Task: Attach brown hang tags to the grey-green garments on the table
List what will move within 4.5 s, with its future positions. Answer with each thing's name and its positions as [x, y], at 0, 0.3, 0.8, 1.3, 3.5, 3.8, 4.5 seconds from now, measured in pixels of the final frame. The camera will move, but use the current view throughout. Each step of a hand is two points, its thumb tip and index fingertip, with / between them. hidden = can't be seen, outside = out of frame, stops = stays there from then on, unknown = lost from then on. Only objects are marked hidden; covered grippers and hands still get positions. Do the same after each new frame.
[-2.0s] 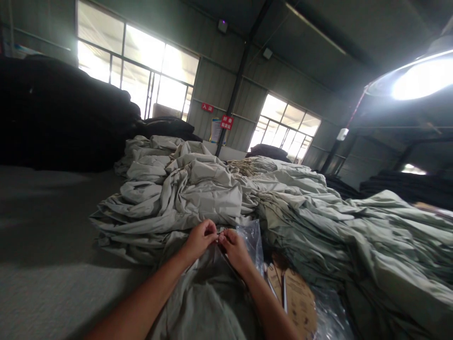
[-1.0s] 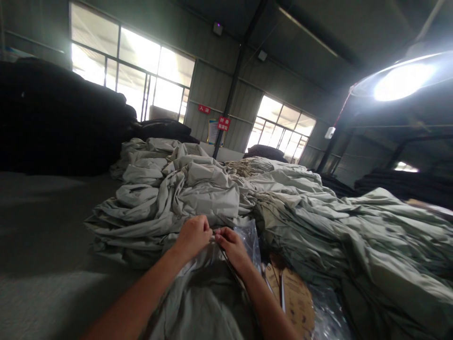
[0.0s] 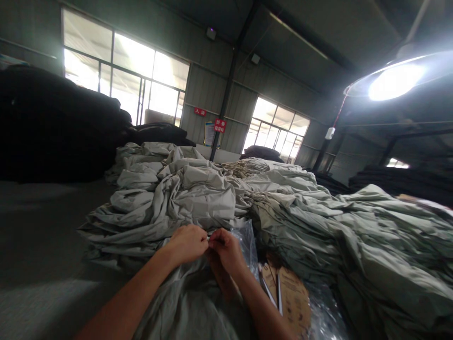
brown hang tag set: [222, 274] [219, 271] [222, 247] [210, 217] hidden hidden hidden
grey-green garment: [193, 302] [192, 301] [202, 296] [196, 286] [203, 233] [184, 215] [175, 205]
left hand: [206, 240]/[202, 250] [204, 239]/[201, 249] [203, 225]/[210, 225] [186, 236]/[193, 233] [225, 291]/[230, 255] [193, 225]/[192, 208] [185, 195]/[179, 187]
right hand: [212, 244]/[211, 242] [212, 244]/[216, 239] [222, 238]/[217, 228] [218, 231]/[222, 227] [220, 197]/[220, 200] [213, 231]/[209, 198] [201, 202]/[204, 186]

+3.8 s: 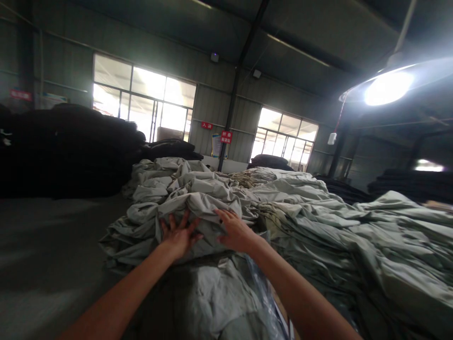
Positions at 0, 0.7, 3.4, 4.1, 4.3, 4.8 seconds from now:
grey-green garment: [191, 227] [183, 216] [162, 230] [158, 239] stops
grey-green garment: [205, 297] [205, 297] [205, 297] [218, 293] [215, 293] [213, 292]
left hand: [200, 237]/[199, 220] [193, 207]/[187, 199] [185, 230]/[190, 225] [210, 254]/[211, 253] [206, 242]/[208, 246] [204, 233]/[204, 236]
right hand: [218, 242]/[214, 209] [208, 213]/[210, 197] [213, 241]/[203, 219] [232, 271]/[230, 274] [230, 271]/[221, 262] [221, 269]/[215, 249]

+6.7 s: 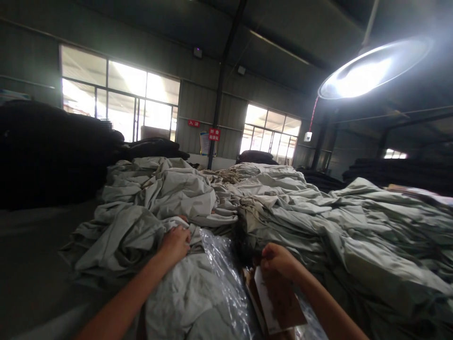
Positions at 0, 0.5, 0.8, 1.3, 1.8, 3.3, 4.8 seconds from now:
grey-green garment: [188, 297] [183, 290] [183, 290] [183, 290] [183, 290] [182, 270] [182, 263]
brown hang tag set: [279, 300] [278, 309] [276, 306] [280, 313] [269, 285] [221, 286] [207, 272]
clear plastic bag: [223, 269] [236, 261] [236, 263] [234, 269] hidden [233, 247] [233, 247]
left hand: [187, 246]/[191, 242] [233, 259]/[235, 230] [237, 267]/[243, 263] [238, 309]/[240, 276] unknown
right hand: [267, 266]/[264, 257] [254, 271]/[259, 263] [261, 273]/[260, 266] [265, 270]/[263, 274] [250, 235]/[253, 237] [206, 254]/[203, 255] [205, 242]/[200, 245]

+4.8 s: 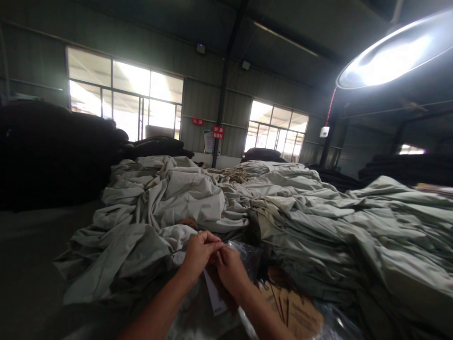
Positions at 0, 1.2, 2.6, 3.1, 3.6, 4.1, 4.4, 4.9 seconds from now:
left hand: [223, 243]/[217, 242] [217, 249]/[213, 255] [215, 248]/[210, 247] [212, 250]/[213, 253] [202, 246]/[202, 247] [206, 252]/[203, 259] [202, 252]/[200, 261] [208, 246]/[202, 255]
right hand: [216, 252]/[210, 254] [214, 250]/[216, 254] [214, 248]/[217, 253] [214, 248]/[219, 253] [211, 250]/[213, 253] [213, 259]/[211, 256] [213, 256]/[214, 250] [213, 262]/[213, 243]

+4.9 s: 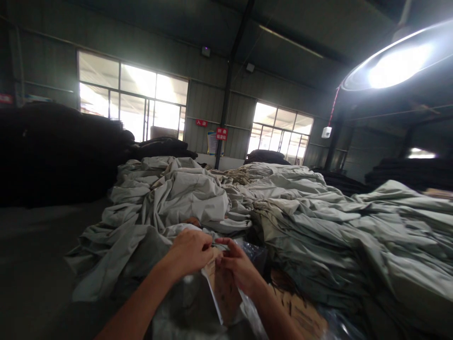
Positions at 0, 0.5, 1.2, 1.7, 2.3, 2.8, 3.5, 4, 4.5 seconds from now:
grey-green garment: [130, 257] [130, 257] [136, 255] [133, 268] [133, 268] [133, 268] [133, 268] hidden hidden
grey-green garment: [193, 307] [196, 305] [200, 303] [205, 301] [206, 303] [204, 317] outside [178, 282] [137, 266]
brown hang tag set: [223, 285] [232, 236] [222, 244] [217, 247] [215, 246] [216, 250] hidden hidden hidden
clear plastic bag: [257, 258] [257, 258] [257, 258] [257, 258] [257, 258] [256, 299] [238, 269] stops
right hand: [217, 262]/[217, 243] [229, 241]/[232, 240] [225, 250]/[226, 235] [229, 247]/[226, 236] [223, 257]/[216, 249] [246, 275]/[234, 263] [245, 286]/[236, 271] [232, 258]/[229, 245] unknown

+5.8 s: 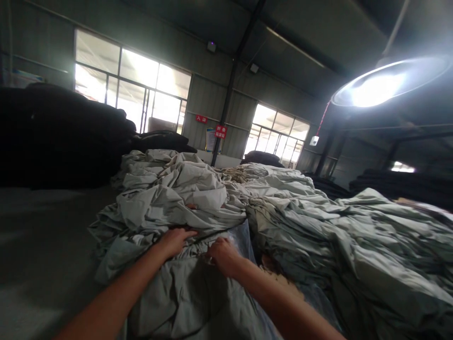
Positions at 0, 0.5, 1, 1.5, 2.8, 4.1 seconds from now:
grey-green garment: [195, 297] [193, 296] [190, 298] [192, 294] [184, 293] [184, 293]
brown hang tag set: hidden hidden hidden hidden [281, 300] [277, 280]
left hand: [183, 242]/[199, 236] [190, 259]/[203, 251] [192, 253]/[197, 247] [190, 236]/[193, 239] outside/[300, 318] [260, 277]/[258, 264]
right hand: [211, 257]/[207, 258] [212, 254]/[208, 257] [205, 254]/[207, 250] [204, 248]/[202, 247] [277, 240]/[270, 237] unknown

